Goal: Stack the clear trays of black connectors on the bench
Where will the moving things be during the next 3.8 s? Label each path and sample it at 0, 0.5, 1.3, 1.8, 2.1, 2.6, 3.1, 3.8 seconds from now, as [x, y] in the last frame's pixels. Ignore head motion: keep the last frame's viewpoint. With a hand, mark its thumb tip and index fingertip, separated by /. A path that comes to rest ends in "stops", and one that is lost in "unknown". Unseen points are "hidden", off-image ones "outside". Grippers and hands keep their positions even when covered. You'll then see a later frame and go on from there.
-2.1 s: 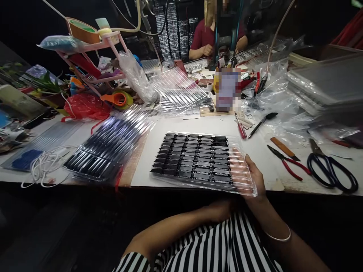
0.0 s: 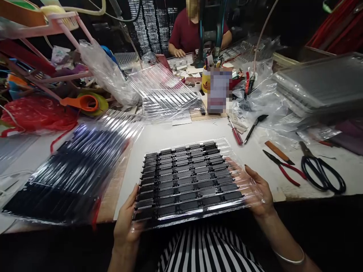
clear tray of black connectors: [190, 181] [198, 179] [194, 178] [194, 175] [190, 173] [193, 172] [189, 169] [193, 168]
left hand: [141, 189]/[145, 183] [143, 186]/[149, 177] [137, 185]/[147, 173] [144, 191]/[144, 173] [146, 189]/[144, 174] [148, 189]/[146, 172] [145, 193]/[140, 174] [146, 195]/[142, 176]
right hand: [242, 167]/[227, 157] [246, 166]/[231, 159] [245, 164]/[229, 158] [244, 166]/[228, 161] [242, 165]/[227, 158] [247, 163]/[229, 158] [241, 164]/[226, 157] [251, 163]/[229, 158]

